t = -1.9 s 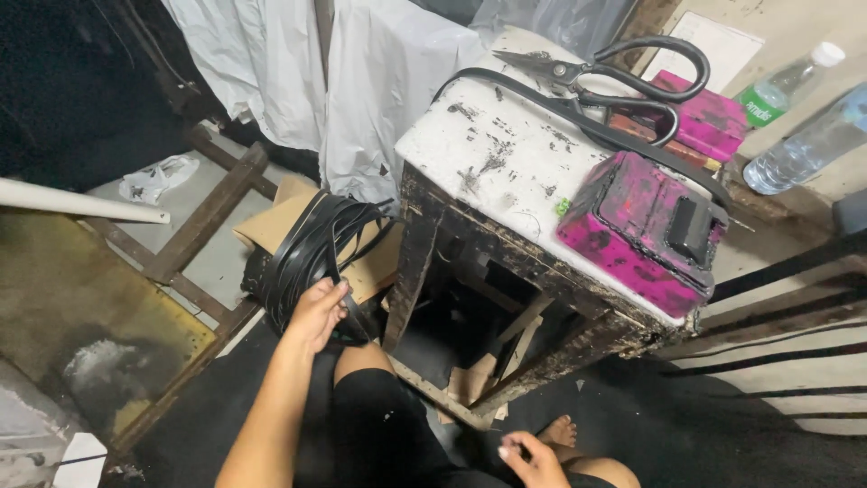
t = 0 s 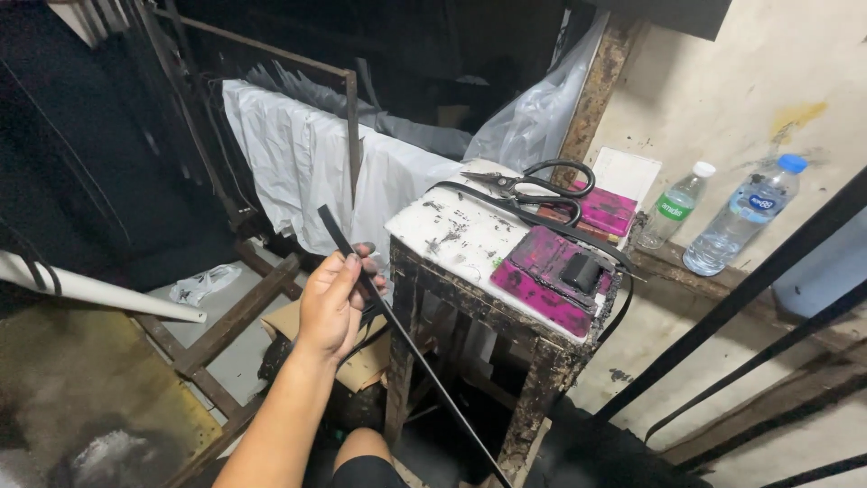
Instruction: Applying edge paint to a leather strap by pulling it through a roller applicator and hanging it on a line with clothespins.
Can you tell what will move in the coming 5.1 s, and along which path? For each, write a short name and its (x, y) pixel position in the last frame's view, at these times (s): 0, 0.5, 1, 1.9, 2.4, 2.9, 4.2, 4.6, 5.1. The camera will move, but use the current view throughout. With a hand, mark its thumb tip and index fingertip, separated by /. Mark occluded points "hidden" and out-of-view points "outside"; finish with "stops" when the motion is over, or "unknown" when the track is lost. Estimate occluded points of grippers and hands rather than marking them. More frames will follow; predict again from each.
black leather strap: (423, 363) (418, 392) (462, 430) (355, 392) (429, 443) outside (502, 130) (493, 110) (484, 119)
left hand: (356, 257)/(369, 253) (389, 272)/(425, 263) (490, 363)/(522, 385) (229, 266)/(255, 266) unknown

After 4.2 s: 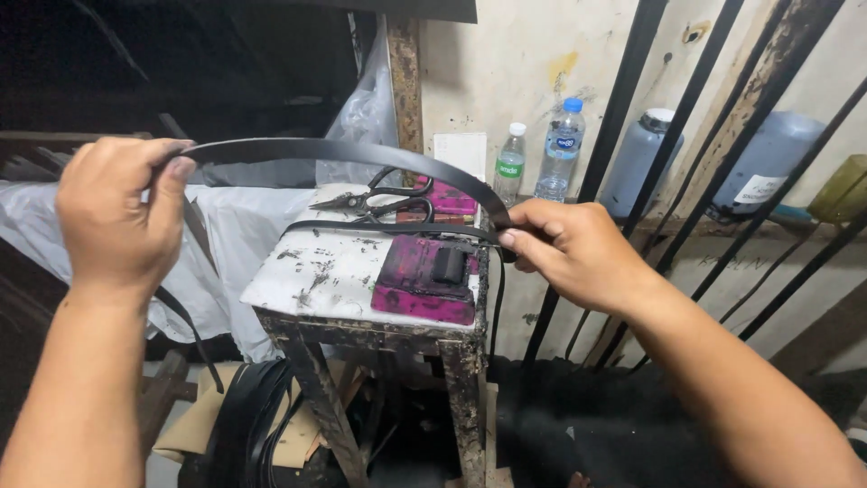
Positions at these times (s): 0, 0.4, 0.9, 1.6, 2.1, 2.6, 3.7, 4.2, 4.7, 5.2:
black leather strap: (318, 148) (302, 130) (298, 141) (266, 153) (205, 188) (214, 233) (283, 247) stops
left hand: (183, 157)/(182, 148) (242, 148)/(243, 139) (251, 158)/(252, 148) (210, 173)/(210, 162) (154, 206)/(150, 196) (183, 245)/(189, 231) (413, 257)/(419, 246) (425, 260)/(431, 250) (422, 263)/(428, 251) (426, 268)/(429, 256)
right hand: (505, 236)/(497, 239) (481, 241)/(476, 224) (453, 245)/(459, 229) (455, 250)/(451, 222) (439, 251)/(437, 240) (433, 256)/(420, 249) (448, 259)/(441, 255) (470, 258)/(463, 259) (502, 258)/(497, 262) (574, 272)/(566, 269)

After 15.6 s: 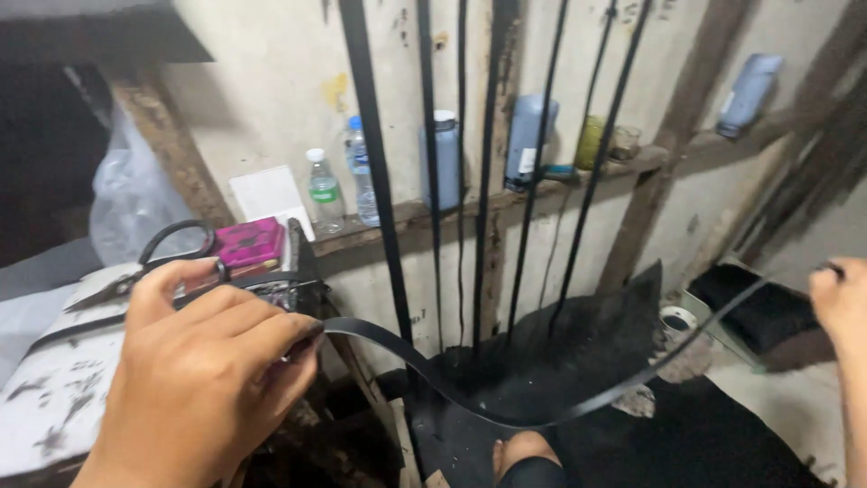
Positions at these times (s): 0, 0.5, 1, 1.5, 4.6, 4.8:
black leather strap: (522, 423) (557, 437) (648, 382) (803, 252) outside outside
left hand: (308, 335)/(303, 336) (414, 242)/(384, 273) (596, 145)/(569, 164) (828, 61)/(809, 76) (830, 2)/outside outside
right hand: (823, 272)/(828, 259) (761, 311)/(753, 311) (743, 379)/(728, 377) (847, 258)/(841, 254) outside outside

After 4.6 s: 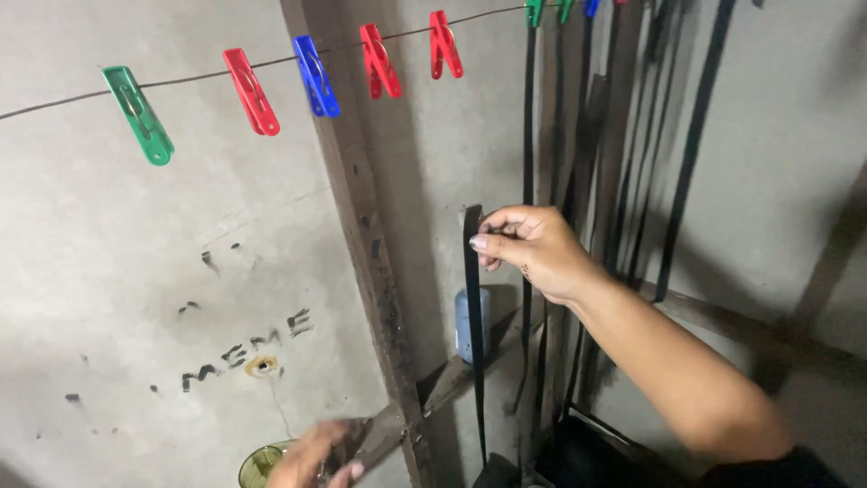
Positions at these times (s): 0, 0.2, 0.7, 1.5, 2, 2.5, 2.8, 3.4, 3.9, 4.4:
black leather strap: (478, 366) (471, 336) (477, 283) (475, 260) (476, 254) (476, 253) (475, 254) (474, 246) (474, 251) (463, 260)
red clothespin: (444, 45) (444, 45) (444, 45) (437, 20) (438, 34) (436, 37) (437, 38) (441, 36) (478, 24) (478, 20)
left hand: (364, 443)/(360, 399) (405, 301)/(404, 252) (420, 68)/(473, 5) outside (443, 1)/(423, 37) (444, 5)/(423, 40) (448, 5)/(427, 39) (456, 7)/(438, 21) outside/(469, 19) outside/(465, 6)
right hand: (475, 244)/(476, 238) (461, 207)/(465, 201) (460, 150)/(463, 146) (450, 121)/(451, 115) (446, 106)/(449, 99) (444, 105)/(447, 97) (446, 103)/(449, 96) (472, 236)/(467, 198) (489, 357)/(488, 327) (492, 379)/(497, 354)

